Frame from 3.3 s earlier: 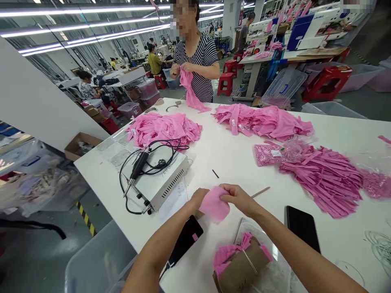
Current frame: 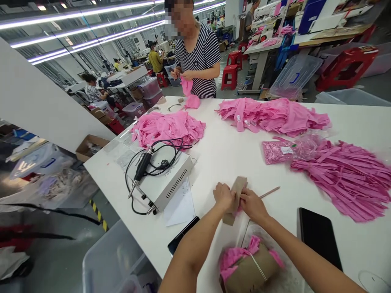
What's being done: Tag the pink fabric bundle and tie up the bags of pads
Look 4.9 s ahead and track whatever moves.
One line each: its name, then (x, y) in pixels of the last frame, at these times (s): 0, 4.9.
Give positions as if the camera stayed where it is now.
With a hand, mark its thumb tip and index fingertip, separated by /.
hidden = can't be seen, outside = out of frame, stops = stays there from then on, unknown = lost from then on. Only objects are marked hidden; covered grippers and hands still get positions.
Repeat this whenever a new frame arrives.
small pink fabric piece: (239, 207) (248, 272)
small folded brown paper: (235, 200) (232, 263)
left hand: (233, 192)/(230, 191) outside

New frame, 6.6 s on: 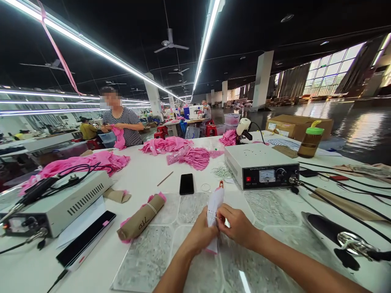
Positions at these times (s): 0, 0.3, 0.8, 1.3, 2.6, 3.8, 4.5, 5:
pink fabric bundle layered with brown paper: (213, 221) (210, 216) (198, 222) (199, 215) (225, 226) (236, 223) (226, 214) (227, 214)
white paper tag: (214, 213) (210, 208) (200, 214) (197, 212) (214, 219) hidden (164, 215) (164, 215)
thin rubber band: (216, 216) (215, 192) (207, 192) (227, 171) hidden hidden hidden hidden
left hand: (219, 232)/(221, 214) (213, 226)/(216, 200) (198, 233)/(209, 205) (203, 218)/(203, 212) (221, 227)/(215, 218) (189, 213)/(187, 203) (230, 238)/(224, 214) (228, 226)/(216, 209)
right hand: (220, 218)/(220, 223) (220, 196)/(217, 199) (212, 196)/(208, 197) (223, 173)/(222, 171) (219, 210)/(218, 212) (225, 212)/(225, 210) (230, 203)/(227, 203) (233, 213)/(230, 202)

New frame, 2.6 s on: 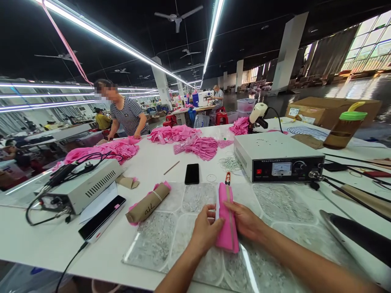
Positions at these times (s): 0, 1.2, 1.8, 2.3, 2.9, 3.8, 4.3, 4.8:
pink fabric bundle layered with brown paper: (227, 218) (240, 215) (229, 207) (230, 207) (229, 211) (234, 230) (231, 230) (231, 231)
white paper tag: (217, 210) hidden (168, 203) stops
left hand: (223, 219)/(218, 209) (191, 203)/(189, 193) (232, 230)/(228, 206) (230, 219)/(219, 200) (226, 209)/(217, 194) (227, 231)/(222, 207) (222, 226)/(221, 206) (228, 220)/(220, 205)
right hand: (222, 202)/(221, 204) (229, 204)/(229, 201) (234, 195)/(232, 195) (237, 207)/(235, 195) (235, 209)/(230, 194) unknown

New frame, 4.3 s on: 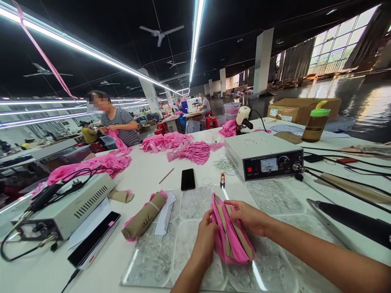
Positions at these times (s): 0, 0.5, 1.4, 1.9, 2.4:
pink fabric bundle layered with brown paper: (231, 231) (230, 232) (231, 234) (224, 232) (221, 230)
left hand: (221, 228)/(219, 208) (226, 221)/(218, 208) (223, 229)/(220, 211) (215, 222)/(223, 207) (213, 217)/(223, 201)
right hand: (231, 221)/(219, 204) (233, 221)/(220, 198) (228, 214)/(232, 213) (232, 215)/(234, 214) (229, 221)/(226, 211)

